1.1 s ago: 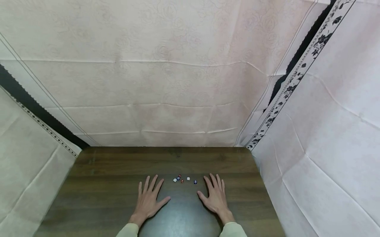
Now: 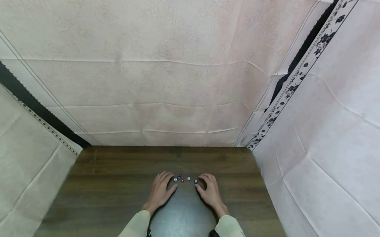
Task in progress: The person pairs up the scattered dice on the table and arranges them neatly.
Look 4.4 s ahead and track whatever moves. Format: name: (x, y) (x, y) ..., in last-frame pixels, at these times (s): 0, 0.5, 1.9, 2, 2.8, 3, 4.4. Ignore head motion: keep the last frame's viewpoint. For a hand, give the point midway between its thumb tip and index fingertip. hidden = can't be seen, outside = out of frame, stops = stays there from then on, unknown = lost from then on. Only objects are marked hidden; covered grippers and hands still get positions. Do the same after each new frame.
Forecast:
blue die: (196, 182) (196, 182) (196, 181) (196, 181) (184, 197) stops
right hand: (196, 181) (195, 181) (194, 182) (194, 183) (183, 197) stops

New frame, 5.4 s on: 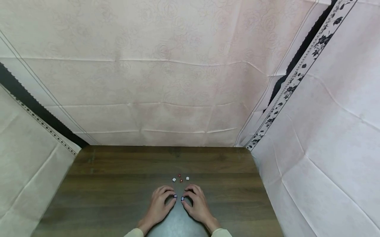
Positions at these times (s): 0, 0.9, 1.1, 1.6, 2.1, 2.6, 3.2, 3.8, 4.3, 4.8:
right hand: (181, 200) (180, 199) (181, 199) (181, 199) (181, 199) (185, 196) (190, 183) (187, 180) stops

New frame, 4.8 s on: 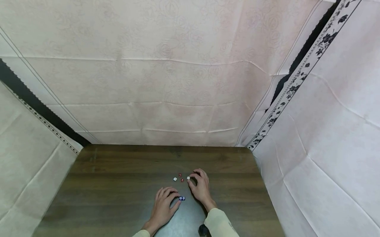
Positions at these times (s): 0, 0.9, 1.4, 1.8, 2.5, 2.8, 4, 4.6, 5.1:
white die: (188, 178) (190, 180) (188, 186) (185, 189) stops
left hand: (180, 199) (180, 199) (180, 199) (180, 199) (180, 199) (180, 199) (179, 198) (174, 192) (170, 183)
right hand: (187, 179) (189, 181) (187, 186) (184, 190) stops

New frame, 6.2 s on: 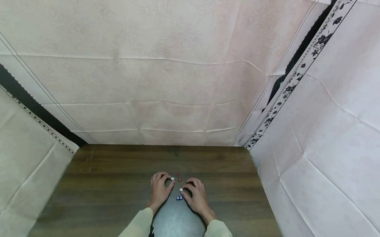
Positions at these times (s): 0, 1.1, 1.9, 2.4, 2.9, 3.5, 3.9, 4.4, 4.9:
white die: hidden (172, 182) (176, 189) stops

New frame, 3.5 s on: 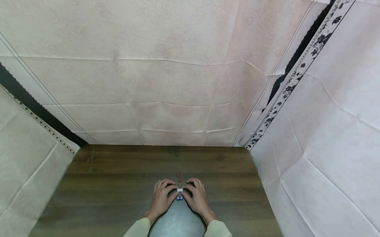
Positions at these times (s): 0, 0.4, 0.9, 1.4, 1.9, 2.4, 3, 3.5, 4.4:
right hand: (180, 191) (180, 191) (180, 191) (182, 189) (183, 183) (179, 180) (178, 180) stops

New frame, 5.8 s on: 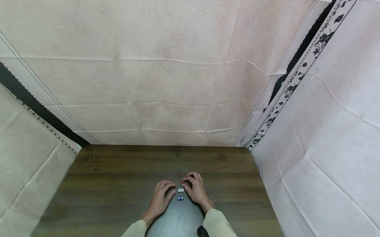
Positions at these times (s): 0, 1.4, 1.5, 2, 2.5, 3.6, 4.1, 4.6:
red die: (179, 174) (179, 175) (179, 175) (179, 175) (179, 175) (176, 179) (177, 182) (178, 183)
left hand: (174, 189) (177, 175) (177, 175) (178, 176) (178, 176) (176, 179) (175, 183) (177, 184)

